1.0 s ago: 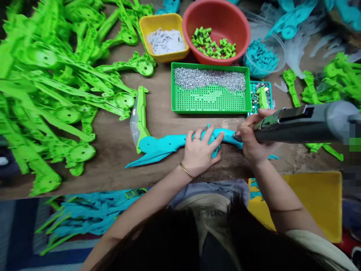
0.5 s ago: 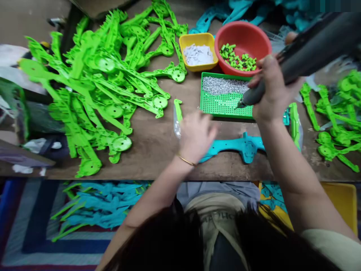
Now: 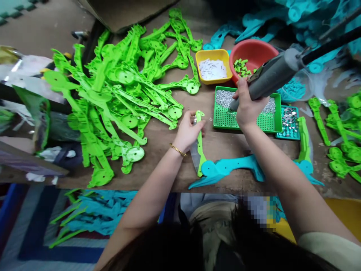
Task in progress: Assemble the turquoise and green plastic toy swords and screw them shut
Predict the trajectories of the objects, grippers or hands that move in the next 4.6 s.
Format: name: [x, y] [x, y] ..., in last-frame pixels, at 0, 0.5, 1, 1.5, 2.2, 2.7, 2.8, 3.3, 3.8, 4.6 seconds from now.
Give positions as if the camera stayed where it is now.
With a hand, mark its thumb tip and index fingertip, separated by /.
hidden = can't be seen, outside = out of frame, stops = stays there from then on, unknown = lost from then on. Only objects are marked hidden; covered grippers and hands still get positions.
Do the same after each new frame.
grey electric screwdriver: [274, 75] [276, 79] [265, 73] [269, 86] [273, 99] [269, 98] [281, 96] [249, 103] [303, 84] [308, 100]
turquoise and green toy sword assembly: [251, 164] [252, 162] [247, 164] [247, 163] [245, 149] [245, 150] [246, 150] [260, 151] [253, 148] [254, 146]
left hand: [205, 123]/[199, 114] [209, 120]/[205, 115] [211, 123]/[207, 120] [212, 121]/[206, 117] [210, 136]/[200, 129] [215, 139]/[204, 133] [216, 139]/[204, 133] [217, 139]/[205, 133] [215, 138]/[206, 135] [224, 143]/[210, 134]
right hand: [241, 79]/[242, 82] [245, 81]/[247, 82] [221, 83]/[223, 78] unknown

